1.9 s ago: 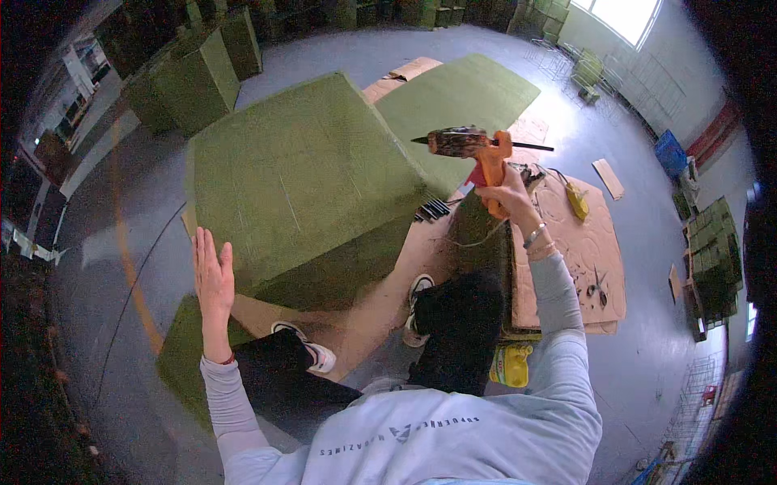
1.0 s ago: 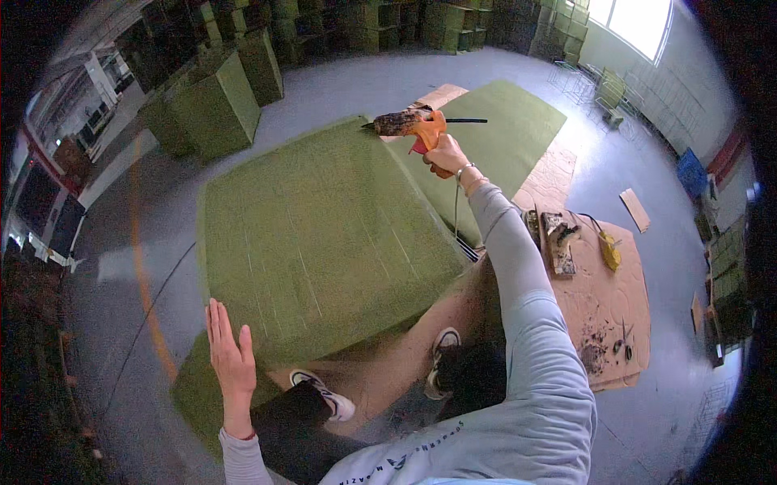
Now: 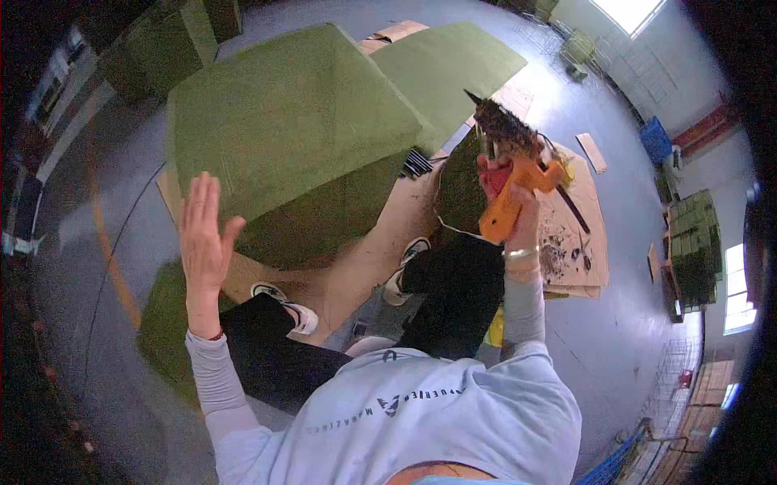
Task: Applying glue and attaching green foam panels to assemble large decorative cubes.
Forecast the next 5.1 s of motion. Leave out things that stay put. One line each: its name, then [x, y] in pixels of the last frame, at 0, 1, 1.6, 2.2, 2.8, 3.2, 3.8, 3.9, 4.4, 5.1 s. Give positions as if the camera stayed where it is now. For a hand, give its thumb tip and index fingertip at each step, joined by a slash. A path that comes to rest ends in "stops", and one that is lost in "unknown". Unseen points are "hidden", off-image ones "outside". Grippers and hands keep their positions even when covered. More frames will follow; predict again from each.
orange hot glue gun: [520, 158] [281, 274] [354, 257] [456, 132] [381, 248] [322, 255] [339, 251] [339, 248] [326, 254] [351, 237]
green foam panel: [289, 119] [254, 119] [273, 117] [302, 102] [275, 115] [266, 117] [261, 122] [262, 121] [261, 119] [261, 114]
left hand: [229, 207]/[200, 178] [191, 206]/[191, 201] [197, 203]/[197, 192] [231, 214]/[227, 195] [221, 203]/[223, 193] [227, 199]/[229, 188] [225, 196]/[226, 188] [225, 197]/[226, 188] [225, 196]/[226, 188] [219, 192]/[224, 187]
right hand: [517, 183]/[510, 151] [271, 306]/[270, 276] [346, 291]/[331, 267] [441, 130]/[437, 124] [369, 287]/[363, 257] [316, 295]/[311, 279] [325, 290]/[326, 278] [327, 286]/[326, 277] [318, 293]/[315, 280] [337, 272]/[336, 261]

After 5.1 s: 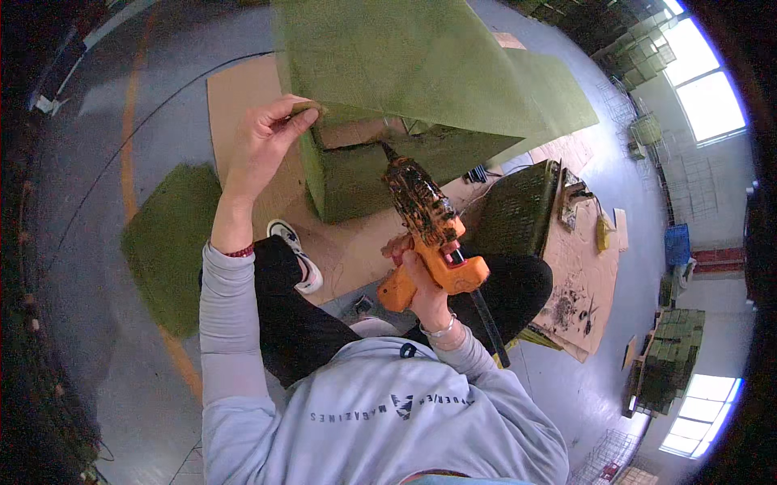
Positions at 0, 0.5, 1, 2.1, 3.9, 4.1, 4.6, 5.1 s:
orange hot glue gun: [433, 224] [417, 226] [434, 220] [466, 219] [480, 216] [474, 215] [490, 209] [486, 206]
right hand: [405, 254]/[407, 242] [389, 256]/[391, 246] [404, 247]/[403, 239] [435, 238]/[436, 225] [450, 232]/[451, 226] [448, 232]/[451, 222] [465, 222]/[465, 215] [462, 222]/[465, 212]

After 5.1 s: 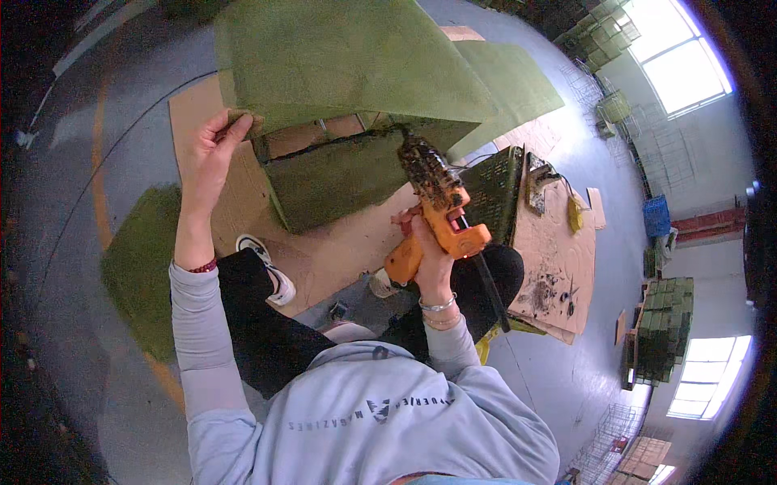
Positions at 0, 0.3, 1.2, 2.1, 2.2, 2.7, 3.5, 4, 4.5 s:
orange hot glue gun: [441, 200] [444, 201] [450, 198] [481, 187] [474, 186] [469, 192] [481, 185] [498, 183] [519, 170]
green foam panel: [338, 53] [338, 53] [342, 51] [345, 53] [346, 53] [348, 52] [346, 50] [351, 51] [360, 63]
left hand: [249, 120]/[257, 117] [249, 120]/[258, 118] [248, 104]/[258, 106] [248, 96]/[258, 95] [248, 96]/[258, 95] [246, 96]/[257, 95] [246, 95]/[256, 92] [246, 86]/[257, 85] [245, 80]/[254, 77]
right hand: [417, 219]/[420, 209] [420, 219]/[422, 211] [430, 213]/[428, 207] [458, 198]/[460, 190] [454, 201]/[456, 192] [445, 208]/[449, 197] [458, 199]/[460, 190] [476, 191]/[478, 184] [502, 174]/[499, 173]

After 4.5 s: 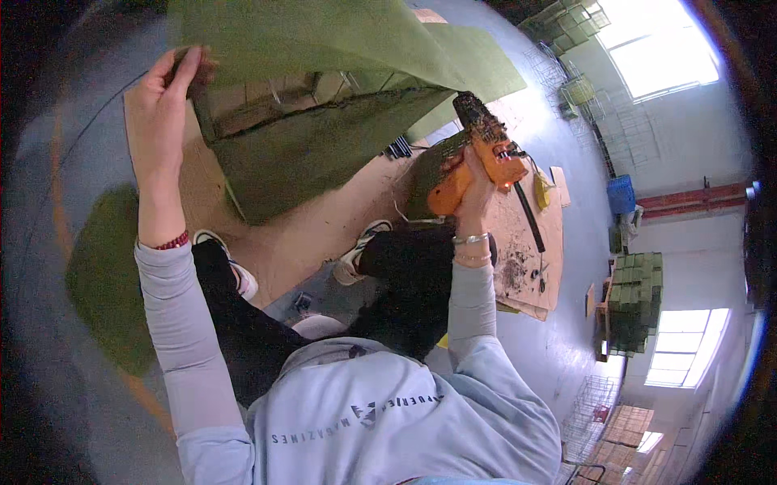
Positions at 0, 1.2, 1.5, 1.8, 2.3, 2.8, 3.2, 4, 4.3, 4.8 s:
orange hot glue gun: [489, 145] [509, 138] [509, 137] [513, 137] [509, 138] [500, 136] [501, 138] [504, 139] [498, 142] [497, 143]
green foam panel: [322, 30] [371, 68] [368, 70] [371, 72] [377, 71] [373, 66] [374, 69] [380, 74] [377, 76] [377, 66]
left hand: [195, 52]/[206, 49] [200, 27]/[211, 39] [201, 28]/[214, 41] [203, 28]/[216, 39] [202, 26]/[214, 36] [198, 28]/[209, 41] [200, 28]/[211, 44] [199, 31]/[208, 44] stops
right hand: [471, 150]/[468, 149] [496, 141]/[494, 140] [495, 143]/[492, 143] [502, 139]/[499, 142] [498, 140]/[494, 139] [488, 144]/[484, 144] [487, 147]/[484, 149] [491, 146]/[483, 149] [487, 149]/[479, 149] [483, 151]/[479, 151]

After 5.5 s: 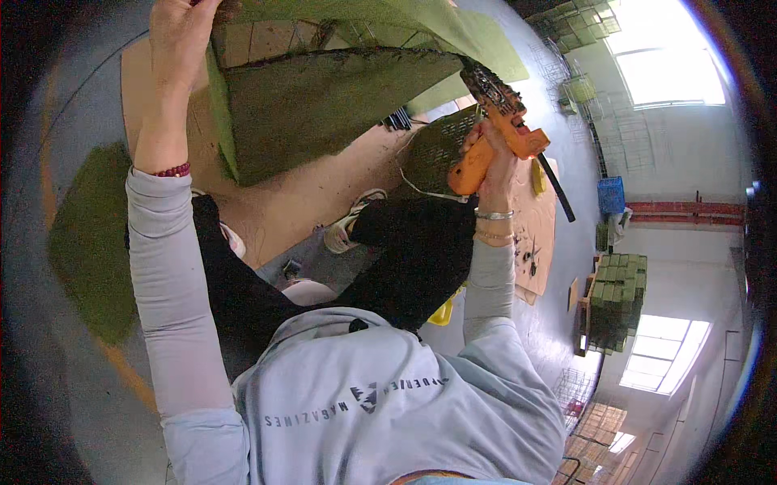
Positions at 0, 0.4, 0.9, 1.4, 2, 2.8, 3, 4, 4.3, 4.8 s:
orange hot glue gun: [499, 115] [495, 118] [490, 116] [477, 117] [456, 120] [510, 114] [501, 120] [348, 153] [333, 157] [337, 157]
green foam panel: [370, 8] [363, 9] [356, 7] [352, 7] [354, 8] [357, 11] [344, 5] outside outside outside
right hand: [485, 123]/[480, 123] [481, 125]/[474, 122] [478, 125]/[473, 123] [463, 132]/[458, 128] [438, 139]/[434, 133] [493, 119]/[492, 113] [483, 127]/[483, 120] [316, 187]/[323, 166] [308, 188]/[312, 172] [309, 187]/[313, 173]

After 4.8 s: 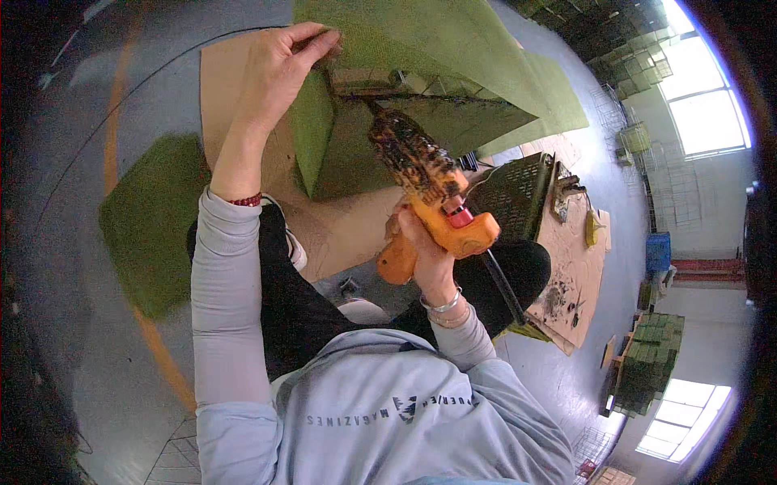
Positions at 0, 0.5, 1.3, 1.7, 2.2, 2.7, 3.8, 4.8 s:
orange hot glue gun: [430, 192] [429, 191] [429, 190] [459, 196] [466, 186] [485, 184] [496, 179] [585, 233]
green foam panel: [419, 36] [422, 35] [420, 26] [430, 18] [439, 20] [440, 21] [454, 31] [454, 42]
left hand: [334, 36]/[336, 38] [339, 36]/[339, 38] [337, 38]/[339, 40] [329, 35]/[333, 41] [328, 39]/[334, 40] [324, 40]/[330, 43] [316, 45]/[321, 45] [298, 104]/[317, 91]
right hand: [402, 214]/[405, 202] [400, 218]/[405, 203] [404, 214]/[411, 200] [436, 219]/[437, 200] [443, 205]/[441, 191] [463, 201]/[465, 186] [476, 192]/[476, 183] [596, 242]/[587, 228]

